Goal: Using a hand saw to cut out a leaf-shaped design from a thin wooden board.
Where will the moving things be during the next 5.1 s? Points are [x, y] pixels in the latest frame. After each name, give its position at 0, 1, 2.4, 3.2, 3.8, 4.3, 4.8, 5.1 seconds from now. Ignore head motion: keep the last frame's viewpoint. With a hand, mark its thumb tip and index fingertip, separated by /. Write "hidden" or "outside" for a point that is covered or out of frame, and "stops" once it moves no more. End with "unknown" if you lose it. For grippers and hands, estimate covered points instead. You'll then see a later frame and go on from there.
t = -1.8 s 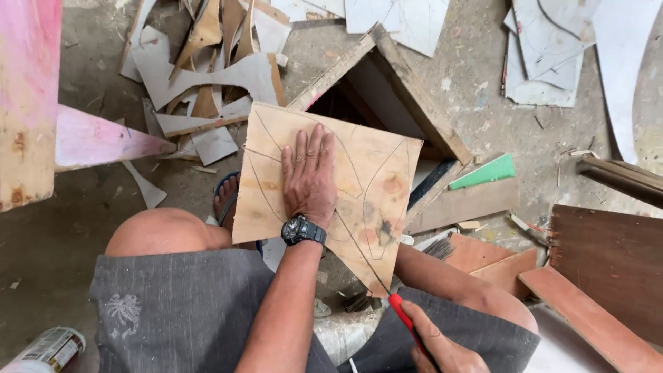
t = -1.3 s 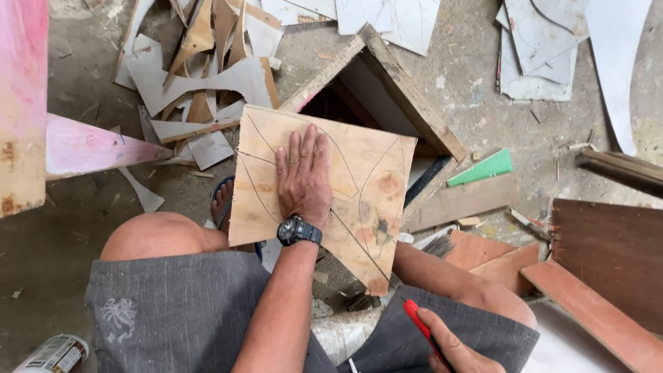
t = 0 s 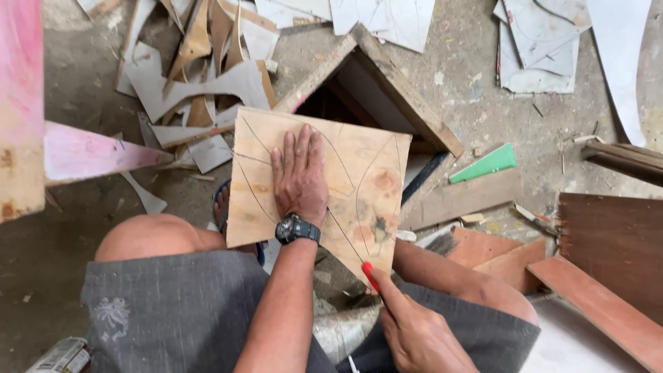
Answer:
hand saw with a red and black handle: [364, 263] [368, 247] [398, 273] [363, 236] [386, 261] [376, 245] [375, 251] [361, 238]
left hand: [306, 162]/[314, 133] [314, 157]/[311, 129] [328, 160]/[324, 130] stops
right hand: [380, 310]/[366, 263] [390, 282]/[376, 240] [442, 336]/[422, 289] [387, 275]/[368, 238] [419, 310]/[399, 269] [394, 290]/[379, 246] [399, 303]/[382, 255] [378, 272]/[366, 239]

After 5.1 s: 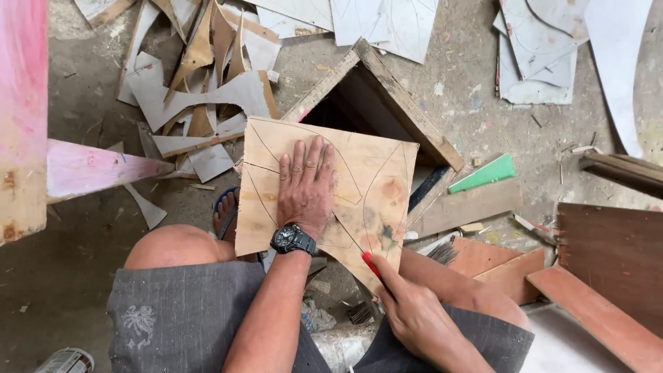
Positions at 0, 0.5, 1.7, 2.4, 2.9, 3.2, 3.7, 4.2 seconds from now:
hand saw with a red and black handle: [365, 254] [389, 290] [391, 296] [366, 258] [370, 261] [361, 249] [379, 275] [376, 264]
right hand: [381, 289]/[369, 254] [419, 348]/[401, 298] outside/[422, 327] [382, 302]/[371, 258] [395, 308]/[381, 266] [378, 296]/[366, 254] [407, 322]/[389, 281] [402, 317]/[384, 270]

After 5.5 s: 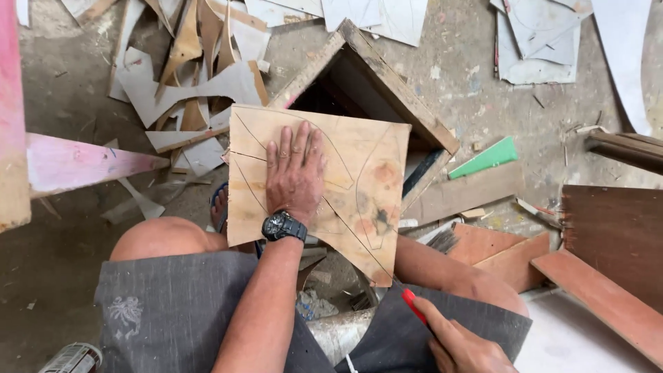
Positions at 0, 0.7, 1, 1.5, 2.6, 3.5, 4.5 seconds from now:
hand saw with a red and black handle: [387, 274] [361, 240] [373, 258] [374, 251] [362, 239] [402, 274] [408, 279]
left hand: [323, 159]/[319, 131] [325, 157]/[321, 131] [322, 156]/[320, 131] [322, 157]/[320, 129] [330, 163]/[331, 137] [335, 168]/[342, 142] [329, 173]/[341, 143]
right hand: [429, 343]/[407, 291] [379, 279]/[367, 241] [403, 309]/[386, 259] [404, 298]/[385, 259] [381, 274]/[369, 239] [441, 330]/[419, 285] [448, 337]/[424, 289]

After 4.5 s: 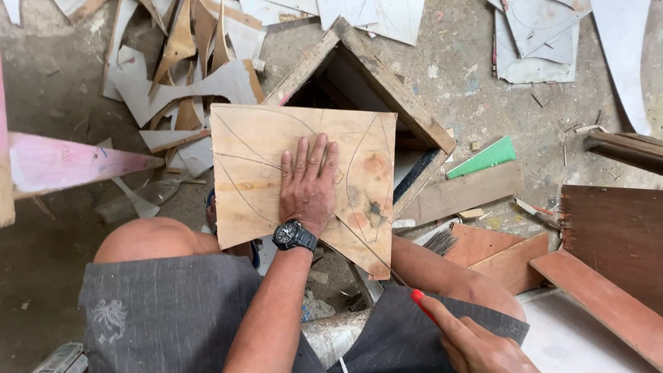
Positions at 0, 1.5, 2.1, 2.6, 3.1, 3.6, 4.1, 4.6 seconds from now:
thin plywood board with leaf outlines and a red back: [306, 178] [306, 176] [306, 177] [311, 184] [310, 182] [296, 174] [293, 186] [291, 186]
hand saw with a red and black handle: [402, 281] [384, 259] [387, 257] [495, 296] [491, 267] [496, 270] [493, 272] [501, 273]
left hand: [321, 173]/[333, 143] [322, 169]/[334, 145] [328, 167]/[336, 143] [329, 175]/[329, 145] [251, 205]/[203, 177] [217, 216]/[214, 209] [264, 239]/[310, 208] [276, 233]/[323, 211]
right hand: [442, 340]/[418, 291] [414, 301]/[393, 261] [425, 307]/[400, 267] [515, 368]/[531, 329] [481, 335]/[510, 308] [481, 337]/[515, 309] [475, 338]/[510, 314] [481, 341]/[515, 317]

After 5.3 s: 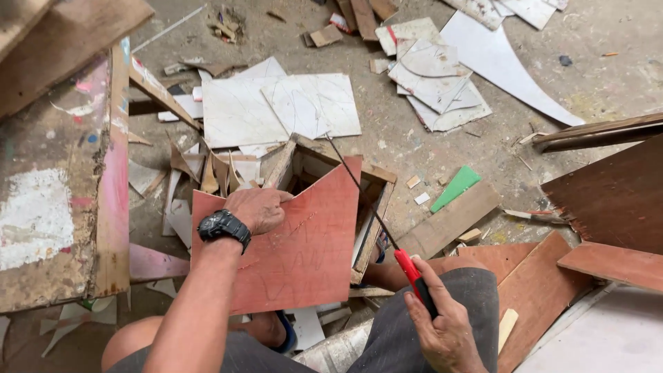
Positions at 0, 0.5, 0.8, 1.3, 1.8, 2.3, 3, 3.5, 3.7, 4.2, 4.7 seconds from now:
thin plywood board with leaf outlines and a red back: [278, 247] [288, 268] [289, 273] [288, 272] [285, 267] [285, 265] [284, 271] [286, 262] [285, 259] [287, 269] [287, 270]
hand saw with a red and black handle: [387, 232] [347, 246] [344, 248] [340, 258] [340, 264] [335, 254] [342, 267] [323, 231] [319, 226] [319, 230] [345, 260]
left hand: [265, 213]/[296, 202] [297, 228]/[292, 234] [313, 226]/[308, 233] [312, 226]/[308, 236] [308, 221]/[308, 234] [303, 222]/[306, 235] [304, 219]/[304, 234] stops
right hand: [410, 297]/[417, 259] [365, 292]/[368, 258] [360, 289]/[360, 258] [354, 294]/[347, 262] [354, 301]/[346, 270] [348, 287]/[341, 259] [360, 300]/[352, 269] [338, 264]/[329, 239] [333, 260]/[325, 234] [333, 261]/[329, 236] [358, 296]/[352, 265]

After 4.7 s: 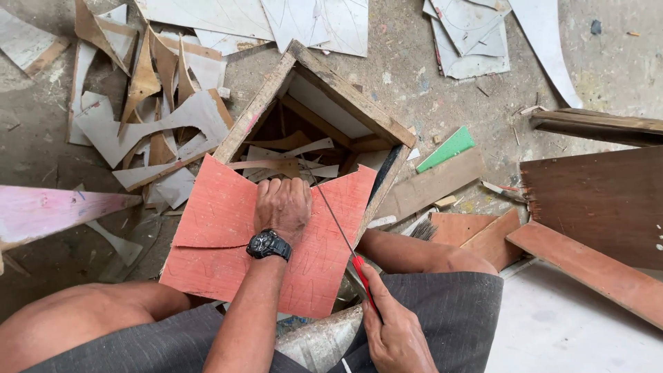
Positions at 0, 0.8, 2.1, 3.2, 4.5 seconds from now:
thin plywood board with leaf outlines and a red back: [266, 241] [268, 237] [269, 264] [267, 257] [269, 263]
hand saw with a red and black handle: [353, 254] [333, 221] [341, 266] [315, 222] [344, 262]
left hand: [303, 179]/[298, 196] [301, 180]/[299, 197] [294, 204]/[292, 211] stops
right hand: [366, 305]/[363, 263] [349, 270]/[340, 233] [358, 313]/[349, 271] [330, 266]/[320, 230] [365, 317]/[363, 275]

